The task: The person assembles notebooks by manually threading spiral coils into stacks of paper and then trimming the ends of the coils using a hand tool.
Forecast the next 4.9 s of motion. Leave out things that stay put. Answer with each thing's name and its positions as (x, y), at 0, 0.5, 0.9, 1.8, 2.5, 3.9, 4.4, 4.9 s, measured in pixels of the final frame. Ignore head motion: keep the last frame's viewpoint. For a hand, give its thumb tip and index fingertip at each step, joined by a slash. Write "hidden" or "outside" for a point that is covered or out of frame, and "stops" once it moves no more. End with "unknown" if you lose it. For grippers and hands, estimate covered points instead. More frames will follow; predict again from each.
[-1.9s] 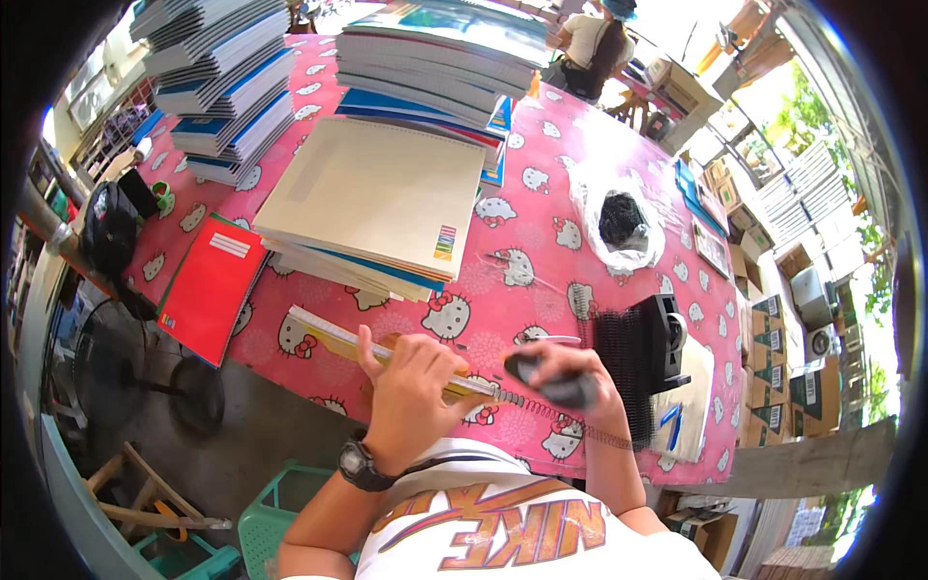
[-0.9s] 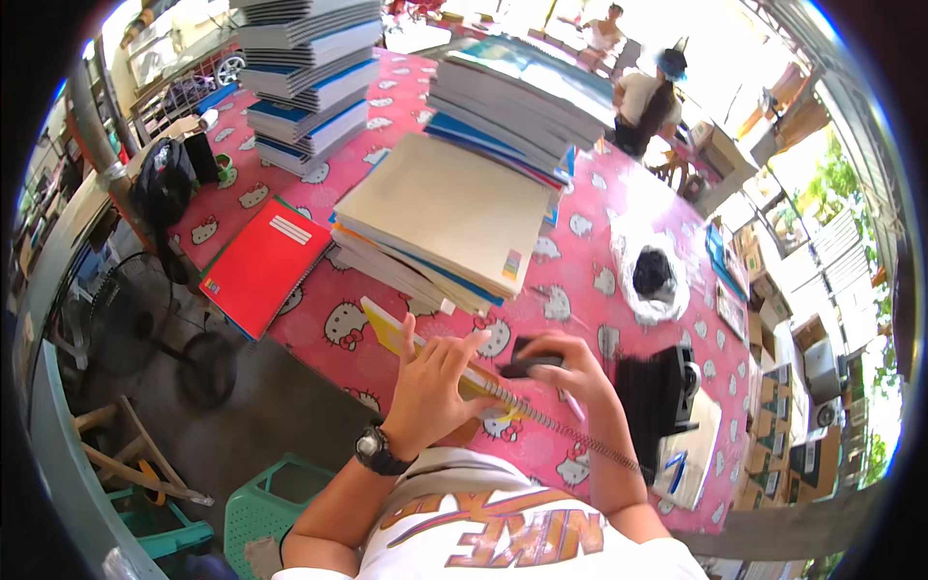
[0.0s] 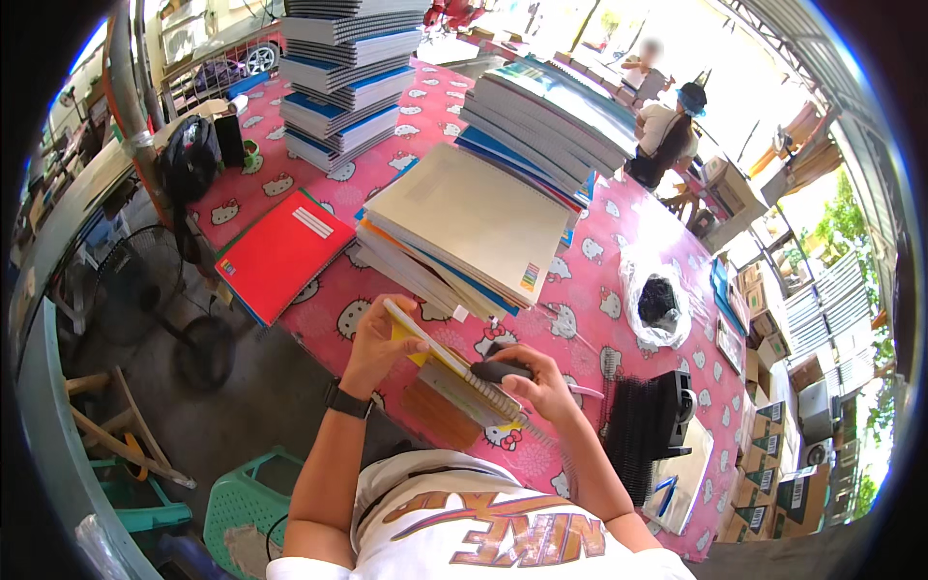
yellow notebook: (452, 371) (475, 386) (491, 390) (482, 407) (504, 431) (489, 413) (493, 417) (500, 422)
black curved rubber pad: (502, 365) (506, 378) (527, 381) (497, 361) (501, 340) (509, 381) (493, 378) (480, 351)
black spiral coil: (534, 428) (549, 444) (561, 434) hidden (507, 414) (512, 423) (511, 426) (510, 419)
left hand: (427, 344)/(404, 294) (452, 354)/(430, 325) (461, 372)/(433, 309) (433, 348)/(432, 317) (454, 346)/(461, 318) (444, 368)/(445, 341) (439, 360)/(443, 329) (440, 358)/(447, 330)
right hand: (517, 389)/(497, 365) (530, 378)/(499, 370) (549, 412)/(506, 392) (512, 387)/(493, 364) (517, 366)/(491, 345) (503, 395)/(483, 371) (506, 384)/(485, 357) (500, 372)/(482, 351)

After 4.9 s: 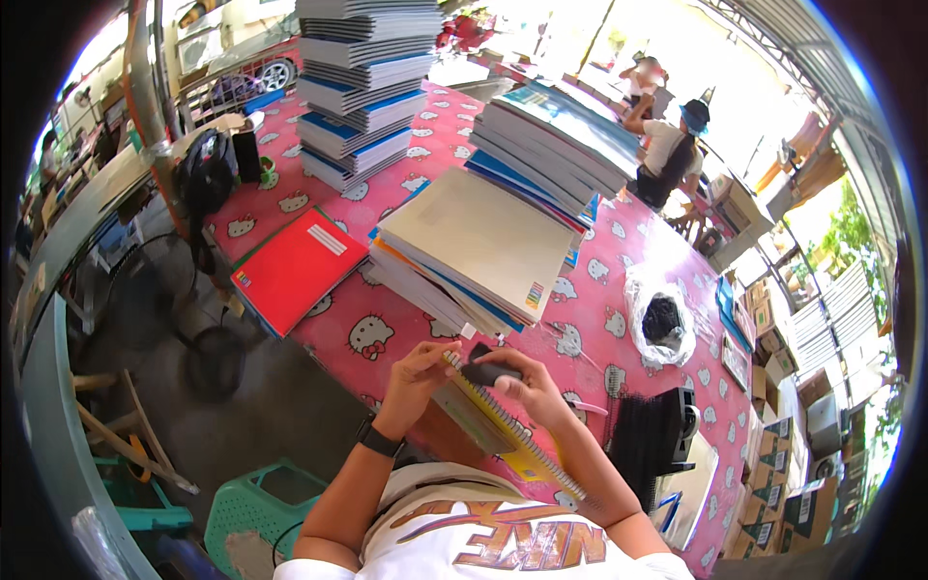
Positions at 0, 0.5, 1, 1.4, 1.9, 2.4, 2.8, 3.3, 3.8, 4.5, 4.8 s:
yellow notebook: (508, 431) (573, 418) (545, 427) (291, 226) (293, 261) stops
black curved rubber pad: (490, 367) (551, 389) stops
black spiral coil: (518, 428) (583, 405) (545, 400) (241, 182) (342, 272) (329, 284) stops
cream-covered notebook: (478, 239) (478, 239) (478, 239) (478, 239) (478, 239) (478, 239) (478, 239) (495, 308) (489, 321) (483, 383) (439, 391)
wooden slotted stand: (457, 423) (457, 423) (457, 423) (457, 423) (463, 407) (468, 409) (525, 411) stops
left hand: (452, 373)/(459, 346) (532, 399)/(539, 384) (524, 401)/(524, 385) (204, 253)/(211, 248) (332, 309)/(310, 267) (443, 414)/(449, 375) (481, 354)/(481, 314) (447, 322)/(431, 274) (409, 350)/(398, 311) (418, 384)/(413, 368) (388, 350)/(381, 320)
right hand: (509, 386)/(492, 367) (551, 416)/(564, 388) (527, 410)/(542, 391) (628, 385)/(637, 365) (498, 411)/(499, 399) (501, 312)/(506, 288) (551, 294)/(554, 304) (559, 353)/(548, 340) (551, 408)/(553, 377) (525, 424)/(523, 409) (500, 451)/(498, 436)

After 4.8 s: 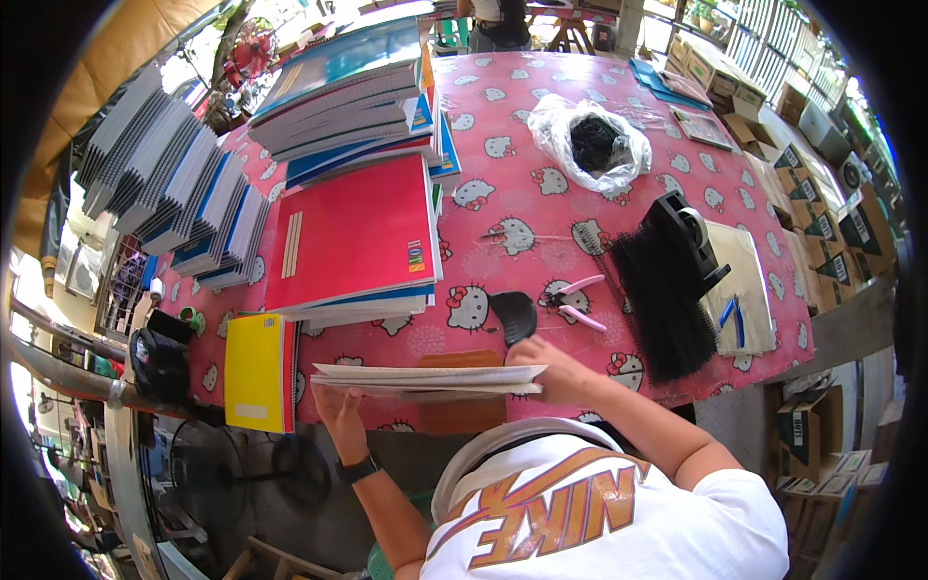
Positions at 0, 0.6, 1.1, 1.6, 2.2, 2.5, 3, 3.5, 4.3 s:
cream-covered notebook: (428, 380) (429, 388) (444, 377) (434, 378) (435, 364) (427, 368) (426, 367) (428, 376) (407, 351)
black spiral coil: hidden hidden hidden (628, 298) (594, 365) (584, 371) (581, 380) (574, 388) hidden
left hand: (357, 386)/(335, 365) (335, 382)/(342, 376) (329, 357)/(336, 341) (393, 396)/(324, 372) (549, 387)/(538, 372) (530, 392)/(534, 383) (530, 386)/(533, 379) (543, 403)/(544, 388) (565, 371)/(555, 358)
right hand: (525, 384)/(510, 375) (526, 393)/(512, 385) (595, 268)/(604, 263) (628, 282)/(620, 266) (576, 374)/(560, 352) (571, 384)/(558, 369) (576, 384)/(555, 375) (572, 391)/(546, 362) (537, 314)/(521, 291)

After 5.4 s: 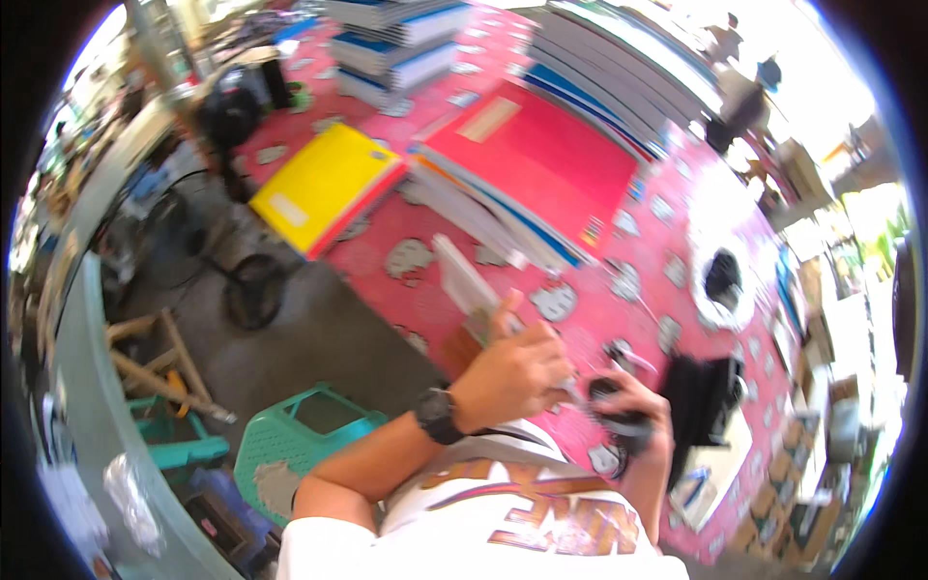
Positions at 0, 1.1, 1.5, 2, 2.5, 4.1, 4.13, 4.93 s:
black curved rubber pad: (621, 413) (617, 380) (594, 354) (596, 346) (609, 339) (540, 290) (548, 296) (532, 290)
cream-covered notebook: (478, 297) (498, 328) (503, 316) (507, 324) (511, 333) (534, 348) (540, 346) (523, 361)
black spiral coil: (594, 413) (602, 425) (591, 391) (594, 397) (596, 407) (555, 368) (556, 370) (546, 370)
left hand: (567, 399)/(565, 380) (564, 380)/(571, 342) (556, 362)/(561, 318) (550, 353)/(560, 307) (551, 352)/(563, 292) (486, 271)/(487, 236) (486, 272)/(488, 237) (487, 276)/(500, 254)
right hand: (665, 439)/(608, 395) (623, 389)/(589, 364) (598, 368)/(585, 350) (588, 357)/(576, 341) (606, 351)/(577, 325) (555, 303)/(537, 284) (569, 311)/(539, 287) (551, 298)/(532, 284)

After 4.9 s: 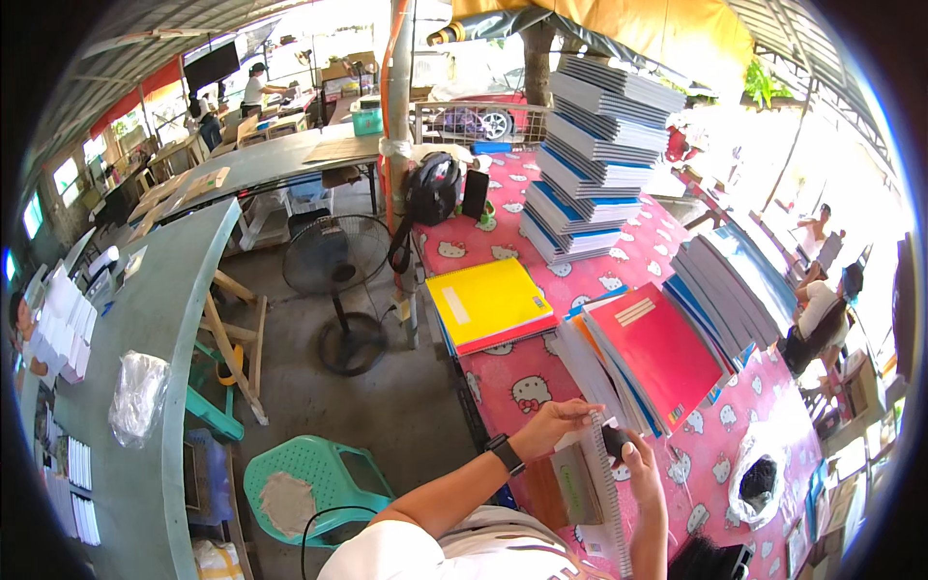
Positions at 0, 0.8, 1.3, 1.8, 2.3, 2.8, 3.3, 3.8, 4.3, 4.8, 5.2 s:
black curved rubber pad: (615, 442) hidden hidden (640, 503) stops
cream-covered notebook: (594, 486) (630, 520) (625, 522) (560, 392) (487, 277) (507, 305) stops
black spiral coil: (612, 493) (684, 508) (663, 545) (577, 344) (517, 306) (526, 322) (536, 340) stops
red-covered notebook: (654, 352) (654, 352) (654, 352) (654, 352) (654, 352) (654, 352) (654, 352) (662, 355) (666, 395) (642, 462) (583, 508)
wooden slotted stand: (560, 489) (560, 489) (560, 489) (560, 489) (560, 489) (560, 489) (644, 489) (627, 498) (608, 484) stops
left hand: (589, 421)/(603, 410) (677, 494)/(681, 484) (666, 511)/(667, 498) (484, 300)/(494, 312) (545, 262)/(535, 247) (564, 328)/(560, 308) (651, 432)/(669, 423) (667, 426)/(672, 409) (646, 461)/(649, 453) (601, 403)/(602, 383) (586, 423)/(587, 422)
right hand: (630, 448)/(616, 438) (674, 507)/(691, 490) (680, 502)/(683, 499) (734, 515)/(750, 496) (665, 527)/(676, 514) (648, 522)/(656, 511) (625, 519)/(631, 510) (621, 514)/(627, 504) (669, 486)/(656, 474) (644, 530)/(658, 518) (603, 553)/(608, 539)

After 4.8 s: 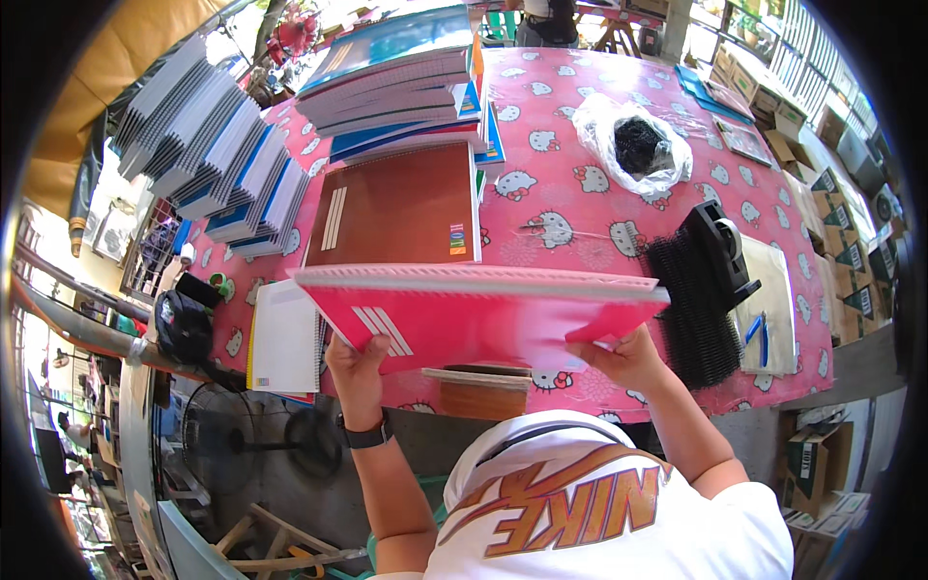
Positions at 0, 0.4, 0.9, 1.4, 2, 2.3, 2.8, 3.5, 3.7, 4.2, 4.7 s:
red-covered notebook: (481, 316) (498, 399) (444, 360) (458, 362) (451, 356) (447, 357) (436, 356) (436, 350) stops
black spiral coil: hidden hidden hidden (675, 312) (612, 352) (603, 360) (590, 365) (582, 359) (586, 353) (603, 375) (583, 376)
left hand: (380, 334)/(365, 316) (388, 369)/(396, 357) (363, 361)/(361, 341) (419, 375)/(353, 345) (568, 374)/(552, 356) (562, 374)/(557, 343) (536, 385)/(543, 376) (535, 371)/(538, 367) (539, 363)/(541, 357) (556, 374)/(555, 361) (558, 372)/(556, 359)
right hand: (569, 354)/(563, 334) (576, 388)/(563, 375) (607, 310)/(600, 305) (657, 250)/(657, 237) (605, 352)/(586, 326) (591, 373)/(583, 353) (575, 379)/(568, 363) (578, 370)/(562, 358) (580, 364)/(564, 348) (581, 370)/(587, 351) (560, 326)/(555, 263)

